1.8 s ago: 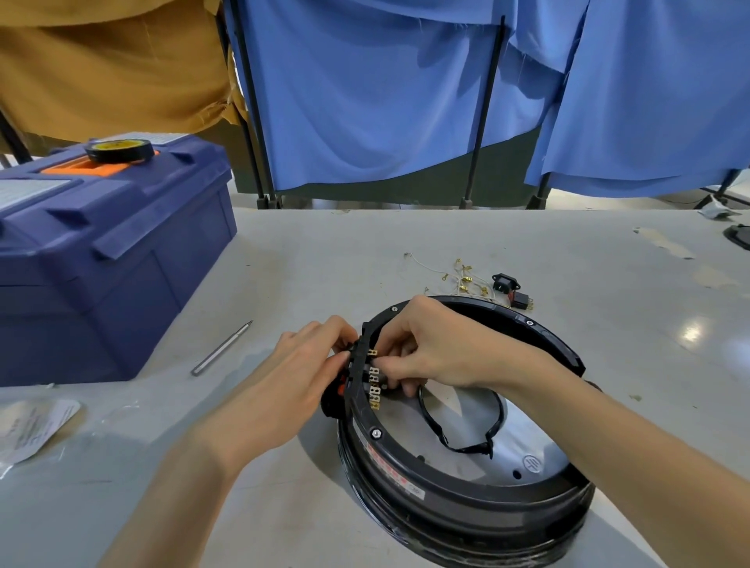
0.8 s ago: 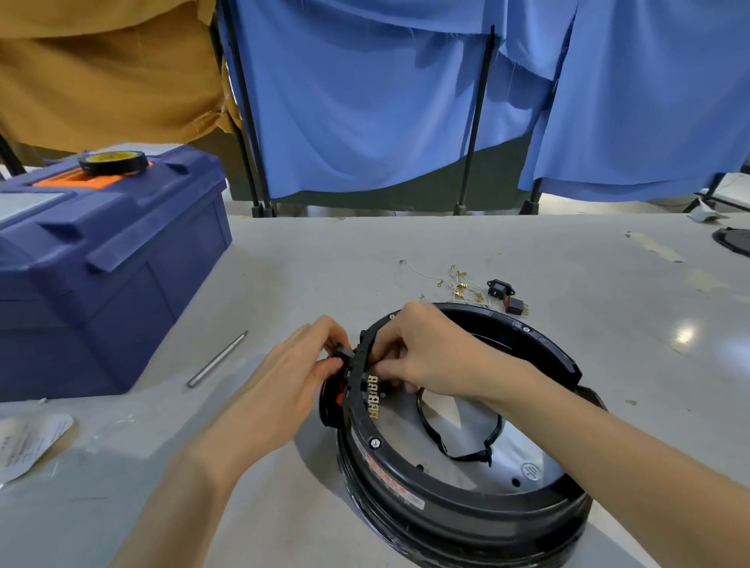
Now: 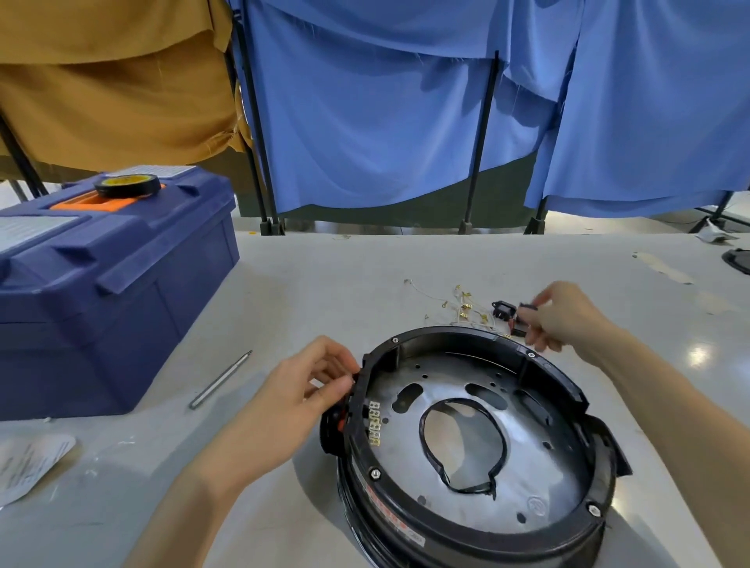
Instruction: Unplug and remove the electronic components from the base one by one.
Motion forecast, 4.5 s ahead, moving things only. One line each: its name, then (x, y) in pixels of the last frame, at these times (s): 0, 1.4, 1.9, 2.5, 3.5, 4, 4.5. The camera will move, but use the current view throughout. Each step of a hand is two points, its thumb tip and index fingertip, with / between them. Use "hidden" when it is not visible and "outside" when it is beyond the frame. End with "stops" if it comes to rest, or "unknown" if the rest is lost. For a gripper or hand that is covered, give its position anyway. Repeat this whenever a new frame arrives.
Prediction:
round black appliance base with metal disk: (473, 451) (466, 462) (465, 464) (466, 467) (468, 464) (472, 453) (473, 454)
small black and red rocker switch: (527, 313) (526, 339) stops
small black and red rocker switch: (348, 406) (347, 411) (347, 409) (348, 410) (305, 379) (454, 262) (535, 341)
left hand: (349, 378)/(358, 374) (344, 422)/(355, 411) (348, 421)/(357, 412) (347, 417)/(356, 409) (306, 396)/(304, 379) (333, 390)/(333, 368) (347, 466)/(350, 428)
right hand: (523, 311)/(533, 318) (375, 403)/(389, 420) (372, 406)/(373, 420) (378, 415)/(383, 419) (365, 373)/(377, 380) (440, 271)/(444, 269) (534, 327)/(543, 342)

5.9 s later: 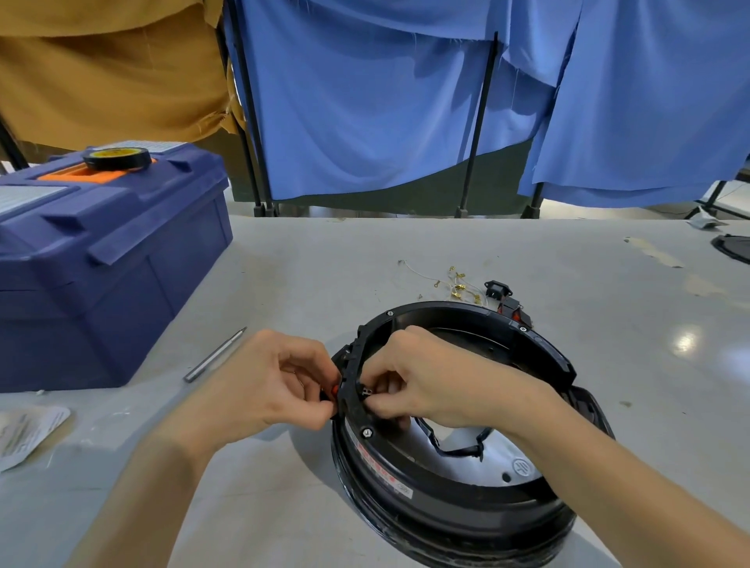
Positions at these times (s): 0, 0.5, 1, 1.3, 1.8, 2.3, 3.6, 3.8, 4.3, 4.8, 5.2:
round black appliance base with metal disk: (462, 429) (462, 431) (462, 430) (462, 431) (462, 431) (461, 431) (461, 429) (459, 429) (464, 414) (468, 412) (453, 413)
small black and red rocker switch: (336, 390) (336, 389) (335, 389) (336, 391) (339, 389) (338, 390) (329, 386) (300, 354) (465, 248) (529, 316) (533, 315)
left hand: (329, 412)/(342, 400) (322, 410)/(342, 396) (335, 414)/(348, 396) (327, 411)/(343, 398) (324, 412)/(340, 396) (324, 412)/(343, 398) (342, 420)/(343, 393) (314, 367)/(317, 346) (396, 349)/(361, 283) (363, 378)/(376, 308) (359, 380)/(368, 325)
right hand: (372, 389)/(389, 399) (368, 389)/(374, 400) (365, 394)/(370, 397) (367, 385)/(376, 390) (363, 391)/(379, 393) (366, 389)/(383, 397) (368, 387)/(386, 401) (356, 353)/(370, 362) (459, 256)/(464, 262) (537, 310)/(538, 321) (478, 330)/(513, 341)

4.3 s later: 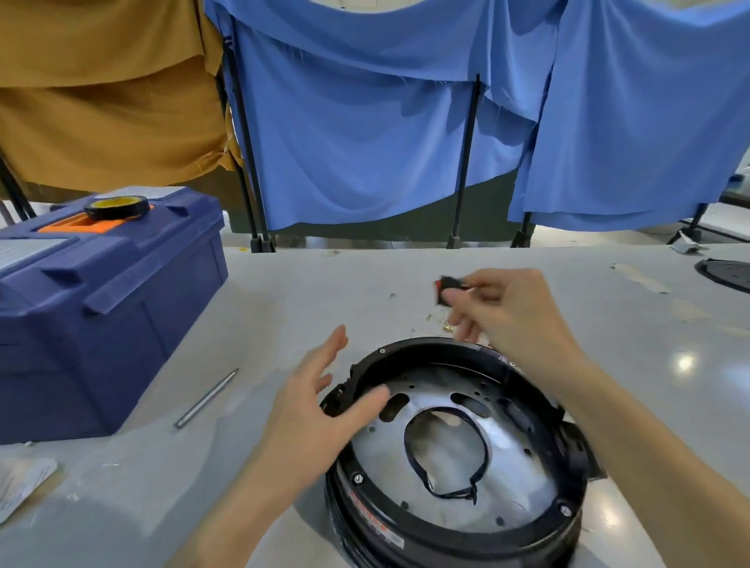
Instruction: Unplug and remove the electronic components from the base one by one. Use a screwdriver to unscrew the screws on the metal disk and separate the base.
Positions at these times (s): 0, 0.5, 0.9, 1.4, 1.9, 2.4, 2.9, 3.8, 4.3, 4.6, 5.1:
round black appliance base with metal disk: (455, 457) (459, 454) (445, 455) (417, 435) (373, 347) (404, 372) (425, 427) (436, 449) (432, 451) stops
small black and red rocker switch: (449, 289) (519, 348) (524, 349) (531, 350) (540, 351) stops
teal-handled screwdriver: hidden hidden hidden (578, 403) (578, 403) (578, 403) (578, 403) (578, 403) (569, 389) (582, 371) (555, 266)
left hand: (386, 391)/(351, 324) (354, 420)/(366, 347) (350, 423)/(359, 366) (344, 362)/(350, 365) (384, 298)/(328, 205) (441, 441)/(488, 347) (529, 448)/(506, 391) (375, 347)/(375, 341) (360, 351)/(360, 352) (360, 355)/(360, 354) (361, 357)/(358, 354)
right hand: (445, 296)/(449, 301) (527, 342)/(529, 353) (468, 366)/(503, 377) (468, 339)/(495, 355) (499, 247)/(459, 290) (476, 309)/(460, 341) (490, 359)/(480, 359) (447, 342)/(480, 364) (515, 371)/(514, 368) (521, 368)/(521, 371) (515, 309)/(506, 295)

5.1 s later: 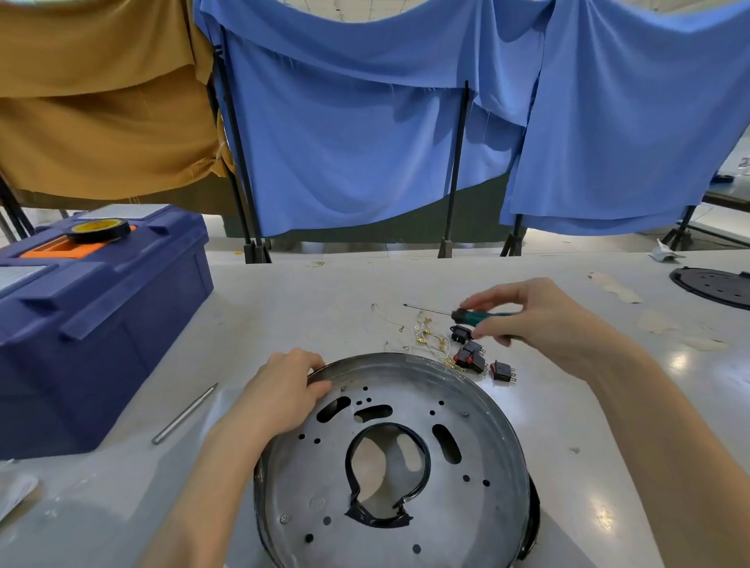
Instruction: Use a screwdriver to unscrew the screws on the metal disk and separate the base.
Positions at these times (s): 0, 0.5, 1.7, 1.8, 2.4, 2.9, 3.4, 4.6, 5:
teal-handled screwdriver: (465, 315) (462, 319) (473, 335) (466, 336) (457, 332) (464, 338) (477, 342) (448, 349) (437, 352)
left hand: (330, 375)/(329, 372) (338, 380)/(346, 366) (331, 378)/(343, 364) (330, 378)/(341, 361) (471, 379)/(456, 337) (454, 351)/(470, 350) (470, 359)/(470, 358) (467, 358)/(478, 355) (467, 350)/(467, 342)
right hand: (473, 330)/(465, 316) (464, 285)/(471, 285) (470, 256)/(474, 305) (473, 256)/(476, 296) (462, 280)/(449, 299) (448, 285)/(443, 308) (460, 275)/(496, 314) (430, 249)/(450, 296) (443, 249)/(430, 297)

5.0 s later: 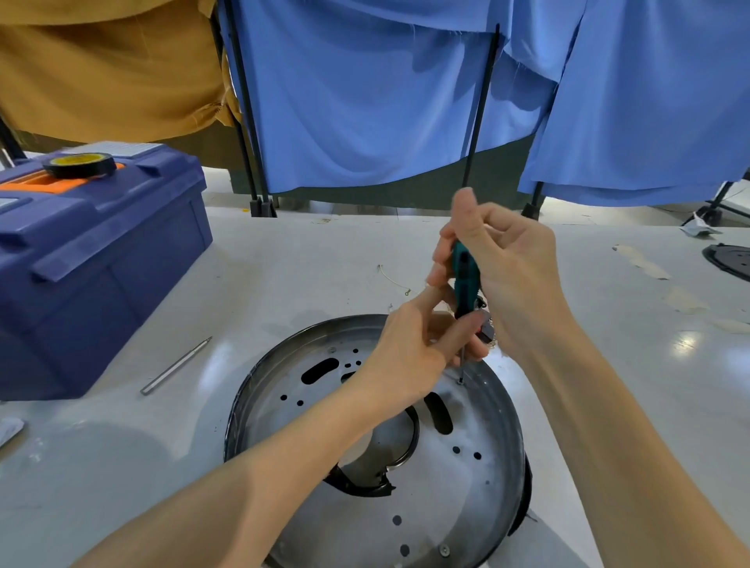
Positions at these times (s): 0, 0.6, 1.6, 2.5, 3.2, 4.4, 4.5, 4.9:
left hand: (481, 315)/(481, 307) (485, 318)/(483, 306) (465, 305)/(477, 315) (484, 310)/(483, 312) (477, 310)/(487, 310) (488, 311)/(481, 314) (472, 307)/(490, 305) (471, 307)/(487, 302)
right hand: (465, 192)/(444, 252) (440, 196)/(437, 243) (459, 268)/(450, 238) (450, 265)/(443, 250) (469, 270)/(450, 244) (451, 267)/(450, 246) (471, 265)/(456, 231) (480, 265)/(457, 230)

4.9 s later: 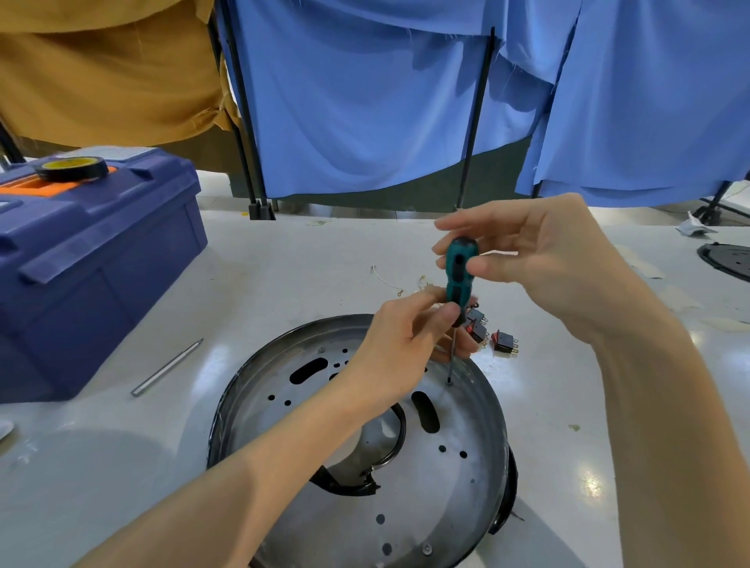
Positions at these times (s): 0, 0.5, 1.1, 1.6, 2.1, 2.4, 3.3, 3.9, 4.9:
left hand: (456, 305)/(473, 300) (478, 314)/(464, 306) (475, 320)/(473, 316) (457, 310)/(476, 300) (468, 316)/(467, 313) (463, 316)/(456, 307) (464, 310)/(459, 303) (469, 313)/(468, 304) (452, 307)/(466, 306)
right hand: (463, 263)/(439, 229) (438, 269)/(437, 252) (428, 281)/(422, 257) (449, 266)/(441, 231) (434, 264)/(428, 247) (442, 256)/(431, 239) (437, 261)/(431, 241) (429, 266)/(429, 246) (448, 264)/(433, 228)

